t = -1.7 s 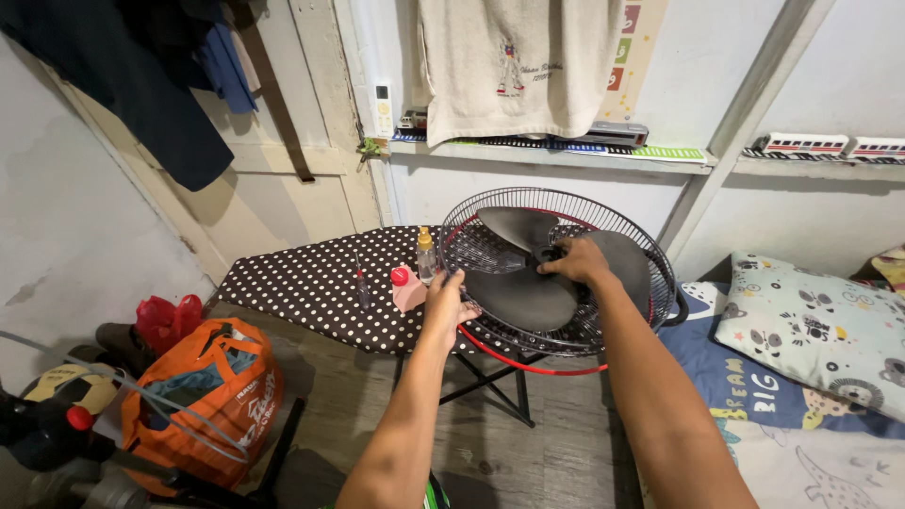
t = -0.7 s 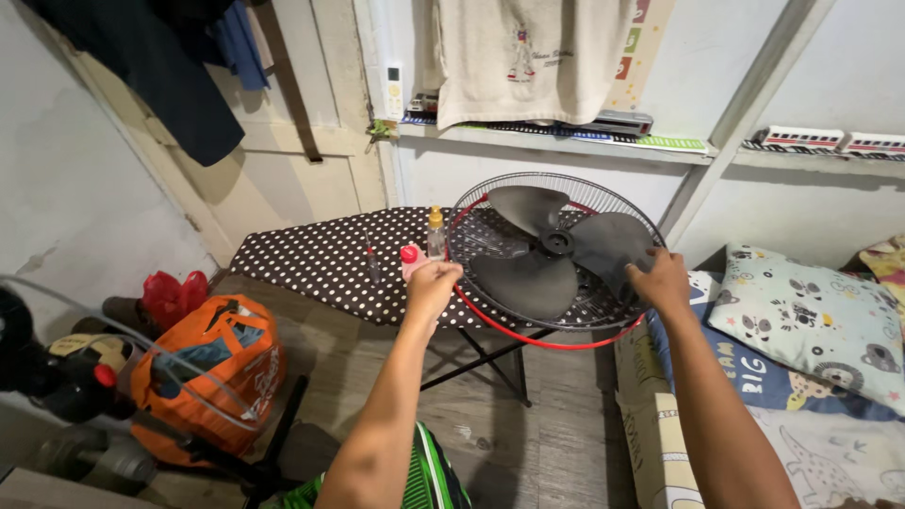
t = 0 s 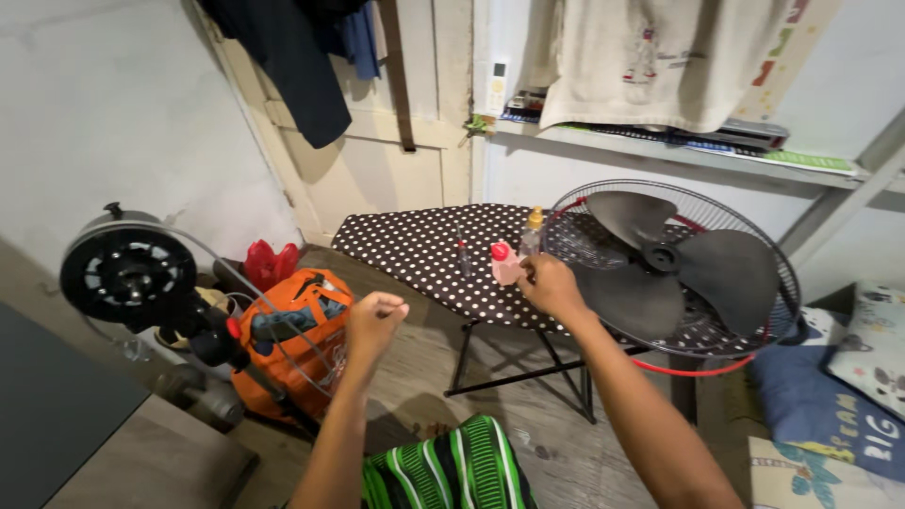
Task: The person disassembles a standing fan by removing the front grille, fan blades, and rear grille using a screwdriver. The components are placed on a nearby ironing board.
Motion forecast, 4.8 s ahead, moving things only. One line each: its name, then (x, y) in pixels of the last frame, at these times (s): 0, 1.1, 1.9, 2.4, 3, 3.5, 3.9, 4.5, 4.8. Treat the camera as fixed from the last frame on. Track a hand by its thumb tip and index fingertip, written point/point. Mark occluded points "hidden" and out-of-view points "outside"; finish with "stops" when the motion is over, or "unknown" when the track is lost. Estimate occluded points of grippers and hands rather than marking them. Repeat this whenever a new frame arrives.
red and black screwdriver: (461, 249) (461, 249) (407, 267) (372, 278) (263, 299) (254, 297) (255, 295) (254, 288) (252, 284)
gray power cord: (233, 271) (233, 271) (233, 271) (233, 271) (132, 283) (136, 286) (133, 288) (123, 237) (138, 225)
left hand: (404, 308)/(399, 302) (358, 352)/(355, 351) (294, 361)/(288, 350) (170, 321)/(122, 312) (163, 304)/(134, 292) (168, 301)/(162, 308) (169, 303)/(164, 310) (83, 239)/(105, 220) (114, 232)/(131, 225)
right hand: (521, 277)/(525, 265) (482, 269)/(488, 251) (464, 264)/(472, 248) (381, 287)/(376, 284) (279, 297)/(266, 299) (268, 296)/(259, 296) (269, 294)/(262, 295) stops

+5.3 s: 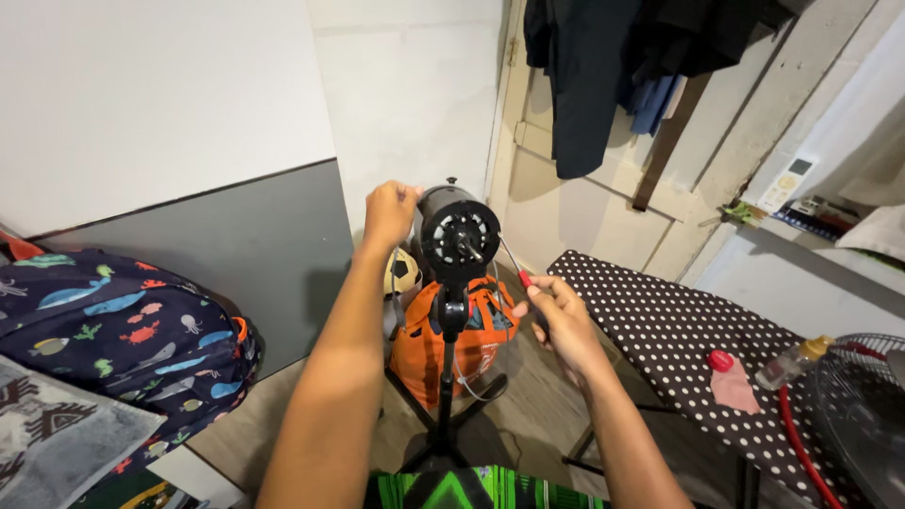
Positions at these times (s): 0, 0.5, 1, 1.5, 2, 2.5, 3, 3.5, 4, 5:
red and black screwdriver: (525, 279) (520, 275) (517, 281) (517, 280) (520, 269) (524, 264) (525, 261) (526, 264) (530, 271) (506, 299)
gray power cord: (419, 194) (408, 220) stops
left hand: (421, 187)/(411, 198) (402, 234)/(399, 241) (418, 194)/(415, 168) (460, 201)/(464, 193) stops
right hand: (533, 289)/(524, 283) (526, 287)/(520, 280) (525, 294)/(519, 286) (525, 293)/(519, 287) (538, 273)/(539, 271) (531, 269)/(535, 270) (525, 272)/(543, 273) (533, 271)/(552, 267) (540, 277)/(559, 289) (513, 304)/(523, 311)

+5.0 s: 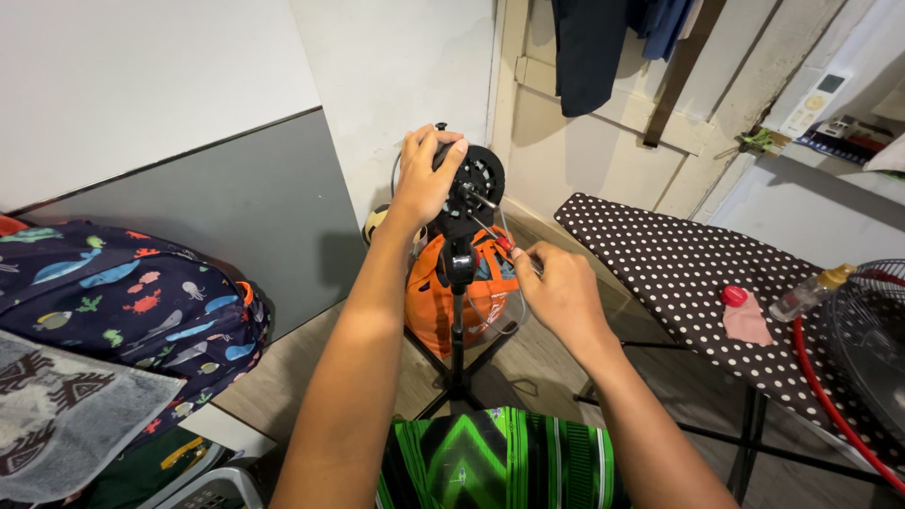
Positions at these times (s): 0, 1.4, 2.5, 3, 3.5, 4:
right hand: (515, 250)/(525, 258) (513, 239)/(530, 262) (510, 240)/(526, 253) (510, 242)/(530, 253) (519, 238)/(545, 253) (517, 262)/(527, 245)

